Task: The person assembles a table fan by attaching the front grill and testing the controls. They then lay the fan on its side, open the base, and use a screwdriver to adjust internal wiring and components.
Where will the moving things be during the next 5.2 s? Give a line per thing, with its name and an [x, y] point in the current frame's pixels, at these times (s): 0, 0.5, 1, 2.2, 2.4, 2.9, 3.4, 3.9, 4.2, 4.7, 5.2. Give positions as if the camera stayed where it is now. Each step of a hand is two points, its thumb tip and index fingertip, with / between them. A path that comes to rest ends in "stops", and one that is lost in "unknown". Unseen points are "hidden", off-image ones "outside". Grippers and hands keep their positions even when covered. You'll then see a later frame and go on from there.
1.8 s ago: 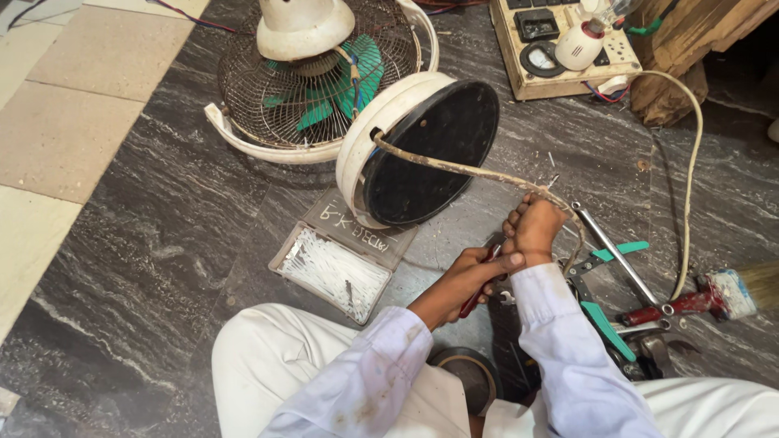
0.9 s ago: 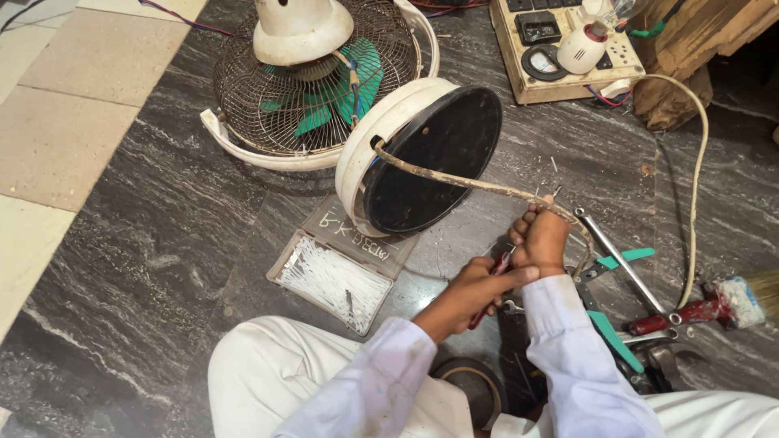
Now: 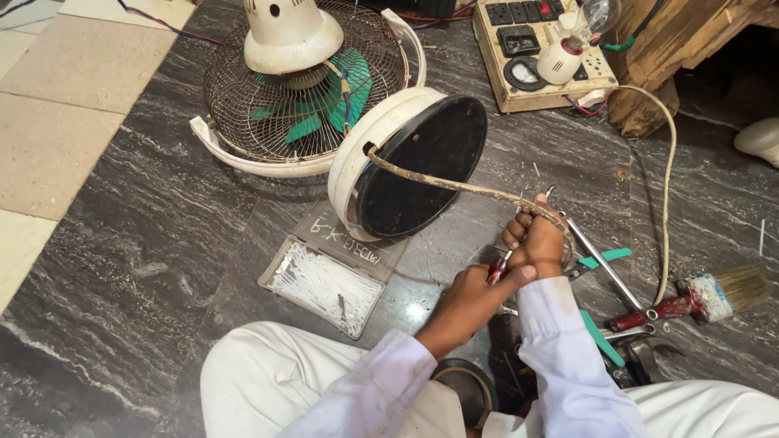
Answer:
red-handled screwdrivers: [497, 271] [493, 270] [471, 260] [485, 279] [487, 280] [487, 279] [489, 280] [476, 286] [479, 284] [476, 284] [473, 284]
thin metal rod tool: [544, 200] [534, 187] [490, 205] [521, 207] [520, 208] [520, 206] [518, 210] [506, 211] [510, 207] [503, 218] [506, 210]
left hand: [531, 273]/[504, 291] [520, 282]/[488, 284] [485, 268]/[476, 280] [523, 305]/[509, 296] [524, 307]/[505, 306] [525, 299]/[503, 300] [522, 298]/[502, 298] [509, 284]/[499, 289] [518, 292]/[504, 291] [517, 294]/[498, 304] [512, 296]/[496, 301]
right hand: [543, 192]/[533, 211] [532, 182]/[523, 205] [491, 206]/[478, 208] [520, 212]/[511, 218] [519, 219]/[512, 221] [518, 209]/[512, 218] [513, 218]/[508, 220] [495, 222]/[494, 225] [500, 220]/[499, 222] [500, 218]/[492, 230] [495, 213]/[491, 225]

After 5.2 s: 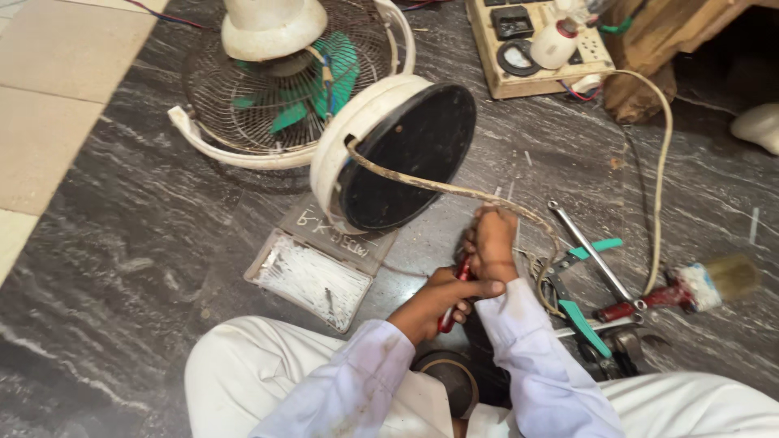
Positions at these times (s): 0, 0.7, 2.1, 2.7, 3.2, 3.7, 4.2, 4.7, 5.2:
red-handled screwdrivers: [463, 275] [467, 273] [471, 271] [470, 264] stops
thin metal rod tool: [497, 200] [495, 205] [502, 196] [497, 193] [495, 194] [497, 193] [499, 196] [502, 185] [499, 184]
left hand: [499, 288]/[484, 292] [501, 282]/[481, 298] [507, 286]/[490, 293] [504, 285]/[478, 256] [509, 285]/[489, 275] [515, 278]/[497, 273] [512, 281]/[489, 286] [514, 277]/[484, 292] [505, 276]/[495, 269]
right hand: [486, 203]/[481, 214] [489, 211]/[483, 221] [491, 205]/[486, 211] [485, 204]/[484, 207] [485, 207]/[481, 210] [496, 194]/[488, 210] [496, 198]/[486, 213] [496, 189]/[494, 207] [492, 186]/[492, 203]

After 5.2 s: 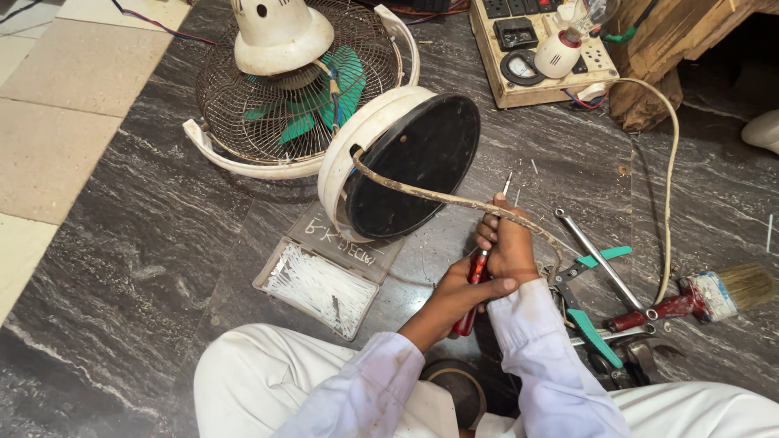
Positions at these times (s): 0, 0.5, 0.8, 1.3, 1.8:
red-handled screwdrivers: [478, 269] [478, 272] [473, 271] [486, 294] [448, 264]
thin metal rod tool: [505, 191] [509, 191] [506, 195] [516, 179] [477, 227]
left hand: [511, 284]/[502, 277] [506, 287]/[499, 274] [506, 283]/[493, 285] [490, 310]/[489, 314] [463, 253]/[461, 249]
right hand: [498, 193]/[498, 210] [503, 192]/[499, 211] [502, 195]/[497, 212] [517, 174]/[502, 195] [473, 209]/[462, 212]

